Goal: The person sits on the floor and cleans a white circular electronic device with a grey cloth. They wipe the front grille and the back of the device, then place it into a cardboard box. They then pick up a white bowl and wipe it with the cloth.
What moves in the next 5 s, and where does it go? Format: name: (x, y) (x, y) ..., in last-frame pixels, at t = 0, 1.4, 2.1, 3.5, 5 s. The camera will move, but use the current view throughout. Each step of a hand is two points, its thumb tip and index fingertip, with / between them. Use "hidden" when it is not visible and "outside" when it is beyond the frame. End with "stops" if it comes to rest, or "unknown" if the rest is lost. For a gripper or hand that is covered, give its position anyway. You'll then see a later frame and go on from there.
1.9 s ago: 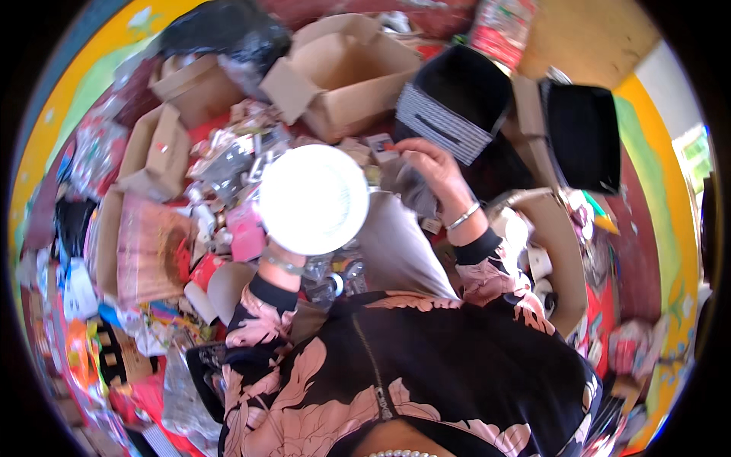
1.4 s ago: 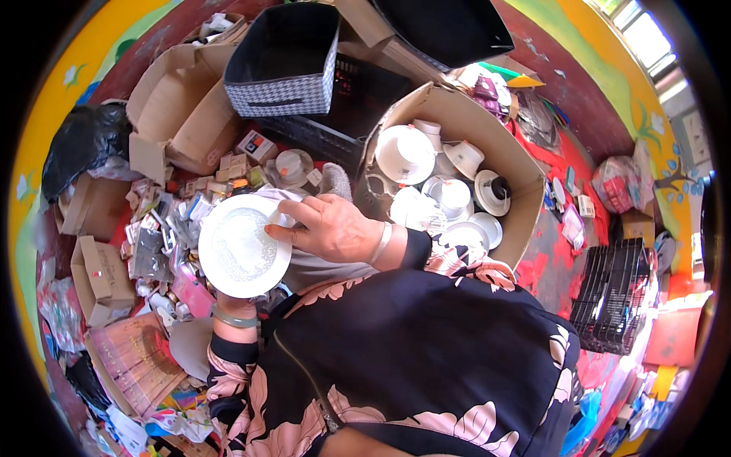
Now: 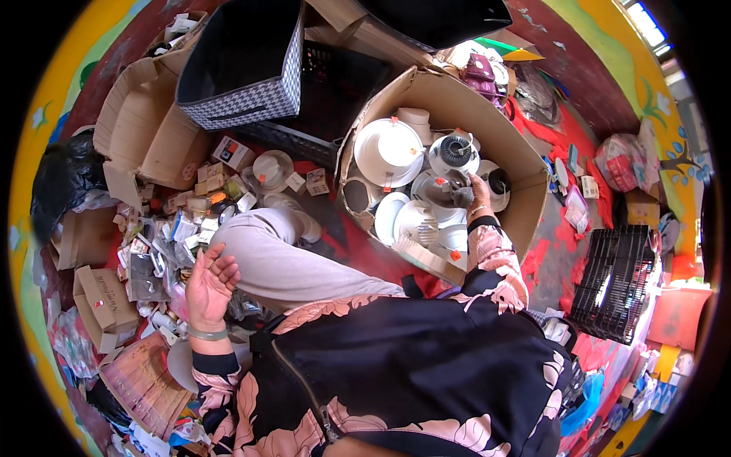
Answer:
grey cloth: (456, 191) (476, 186) (185, 194) hidden (156, 276)
white bowl-shaped fixture with orange tag: (271, 171) (271, 171) (271, 171) (268, 175) (121, 273)
left hand: (198, 254)/(219, 246) (141, 325)/(149, 328) (162, 393)/(162, 386) (155, 336)/(165, 334) (144, 323)/(151, 312)
right hand: (469, 171)/(463, 170) (459, 170)/(456, 170) (152, 140)/(138, 148) (277, 181)/(268, 152) (121, 261)/(125, 246)

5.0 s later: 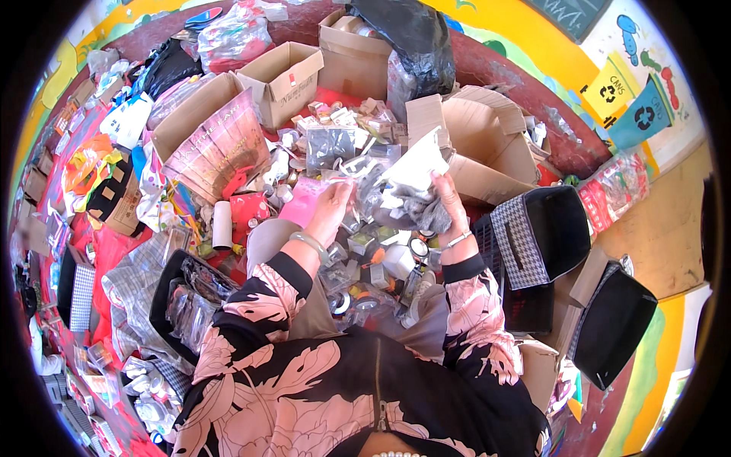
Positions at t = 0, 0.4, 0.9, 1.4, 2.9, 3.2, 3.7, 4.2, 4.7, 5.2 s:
grey cloth: (413, 210) (411, 214) (423, 204) (425, 235) (435, 167) (409, 160) (443, 160) (411, 167) (394, 170) (433, 160)
white bowl-shaped fixture with orange tag: (416, 167) (409, 162) (434, 154) (421, 172) (412, 188) (424, 188) (423, 195) (406, 165) (411, 166) (399, 182)
left hand: (350, 182)/(356, 188) (393, 169)/(398, 160) (367, 156)/(384, 167) (373, 150)/(400, 153) (398, 183)/(402, 173) (376, 172)/(392, 168) (405, 187)/(409, 176) (371, 155)/(384, 153) (371, 153)/(384, 153) (378, 158)/(385, 153)
right hand: (438, 176)/(432, 168) (410, 188)/(435, 165) (430, 188)/(463, 160) (431, 210)/(435, 178) (413, 171)/(426, 149) (393, 193)/(392, 159) (440, 174)/(448, 147) (421, 185)/(419, 163) (399, 193)/(393, 171) (431, 183)/(425, 171)

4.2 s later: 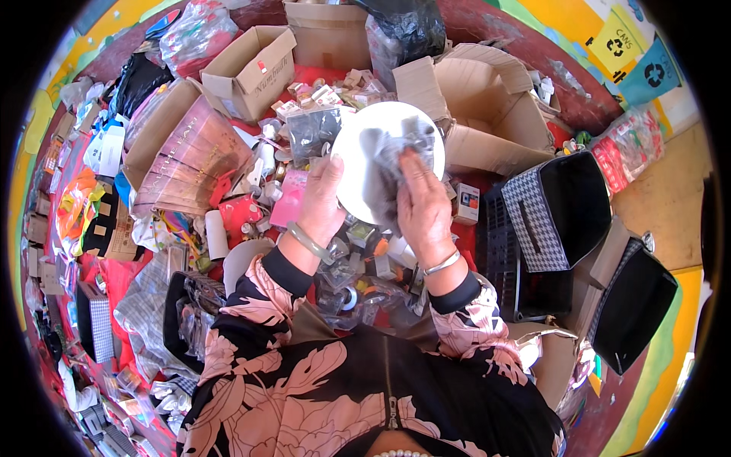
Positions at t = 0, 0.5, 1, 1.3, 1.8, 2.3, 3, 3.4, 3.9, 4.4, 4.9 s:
grey cloth: (394, 163) (373, 171) (422, 149) (412, 155) (353, 182) (427, 175) (501, 198) (494, 169) (463, 201) (408, 230) (432, 174)
white bowl-shaped fixture with orange tag: (387, 162) (393, 162) (381, 186) (371, 169) (359, 145) (377, 184) (373, 194) (369, 200) (376, 209) (389, 242) (409, 162)
left hand: (339, 159)/(358, 150) (339, 156)/(359, 149) (348, 162)/(360, 149) (329, 156)/(345, 143) (304, 140)/(332, 135) (337, 158)/(356, 158) (334, 156)/(355, 158) (336, 159)/(354, 163) (348, 165)/(364, 171) (363, 168)/(380, 189) (378, 182)/(378, 152)
right hand: (410, 184)/(404, 157) (383, 198)/(371, 175) (423, 178)/(414, 166) (415, 185)/(404, 163) (365, 215)/(346, 191) (445, 175)/(440, 145) (520, 171)/(515, 164) (545, 178)/(528, 158) (463, 181)/(442, 174) (415, 206)/(419, 194) (457, 169)/(445, 162)

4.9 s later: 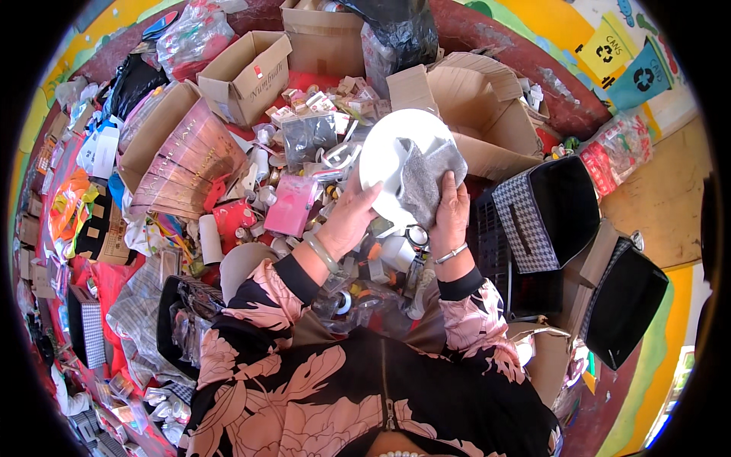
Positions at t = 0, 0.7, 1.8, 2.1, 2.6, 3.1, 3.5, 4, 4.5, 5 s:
grey cloth: (427, 178) (418, 197) (419, 166) (421, 162) (447, 166) (409, 175) (478, 180) (487, 169) (465, 207) (469, 214)
white bowl-shaped fixture with orange tag: (405, 167) (404, 206) (399, 180) (405, 177) (394, 168) (389, 154) (358, 132) (401, 182) (416, 220) (430, 171)
left hand: (378, 185)/(376, 157) (380, 217)/(388, 175) (386, 184)/(383, 169) (382, 187)/(379, 170) (370, 167)/(372, 160) (360, 161)/(371, 163) (313, 140)/(334, 135) (356, 165)/(385, 174) (377, 178)/(406, 208) (344, 161)/(379, 151)
right hand: (451, 173)/(440, 167) (438, 173)/(448, 171) (425, 178)/(430, 165) (403, 188)/(400, 165) (436, 193)/(432, 179) (389, 197)/(382, 180) (506, 174)/(496, 162) (485, 198)/(486, 163) (468, 201)/(470, 181) (483, 178)/(466, 167)

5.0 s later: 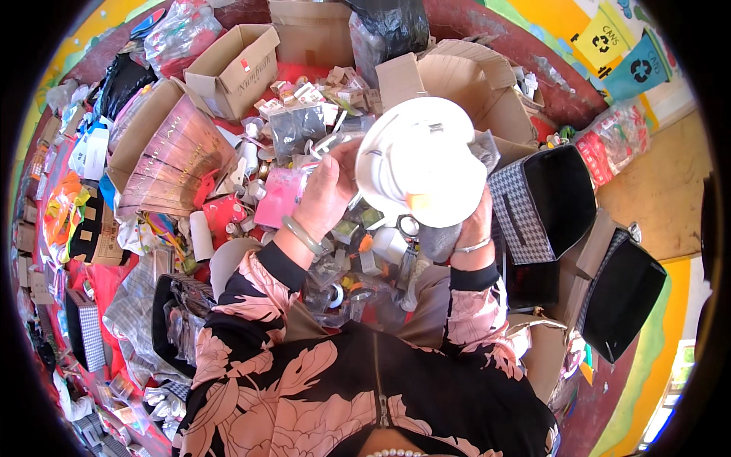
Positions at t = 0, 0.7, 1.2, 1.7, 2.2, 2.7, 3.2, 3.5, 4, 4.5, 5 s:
grey cloth: (463, 206) (425, 187) (425, 180) (383, 212) (423, 192) (420, 192) (404, 177) (406, 176) (385, 212) (406, 198) (394, 174)
white bowl-shaped fixture with orange tag: (420, 161) (378, 204) (381, 205) (355, 152) (372, 208) (349, 159) (368, 181) (376, 178) (342, 147) (360, 154) (370, 173)
left hand: (328, 153)/(366, 142) (340, 147)/(345, 170) (334, 152)/(349, 173) (283, 138)/(315, 128) (335, 151)/(347, 165) (280, 127)/(309, 131) (330, 149)/(332, 156) (328, 144)/(346, 157) (281, 130)/(308, 130) (300, 140)/(320, 147) (362, 165)/(347, 180)
right hand: (477, 169)/(459, 157) (425, 181)/(421, 162) (426, 171)/(419, 158) (385, 201)/(386, 181) (420, 186)/(413, 174) (435, 169)/(431, 164) (387, 201)/(395, 169) (379, 197)/(391, 168) (398, 220)/(388, 200) (432, 180)/(425, 152) (369, 182)/(408, 147)

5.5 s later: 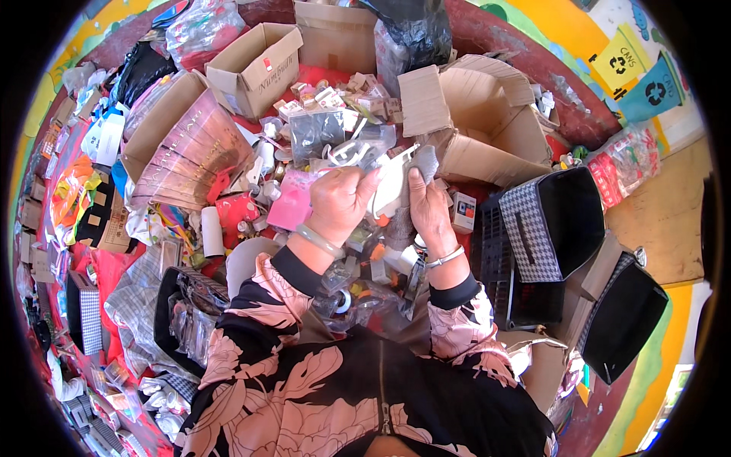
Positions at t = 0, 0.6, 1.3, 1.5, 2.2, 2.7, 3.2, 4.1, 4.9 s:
grey cloth: (416, 189) (433, 171) (398, 195) (431, 195) (422, 225) (403, 233) (388, 186) (395, 180) (429, 236)
white bowl-shaped fixture with orange tag: (389, 184) (375, 182) (375, 174) (376, 180) (387, 194) (383, 194) (381, 173) (377, 175) (375, 189)
left hand: (379, 172)/(357, 188) (346, 157)/(336, 171) (359, 162)/(341, 179) (323, 146)/(330, 160) (349, 155)/(351, 173) (350, 153)/(346, 168) (370, 162)/(361, 186) (346, 162)/(355, 185) (323, 136)/(334, 169)
right hand: (414, 171)/(412, 168) (432, 187)/(423, 183) (375, 227)/(378, 197) (414, 195)/(408, 194) (443, 201)/(431, 163) (422, 193)/(420, 175) (386, 200)/(395, 166) (381, 210)/(381, 173) (475, 192)/(466, 180)

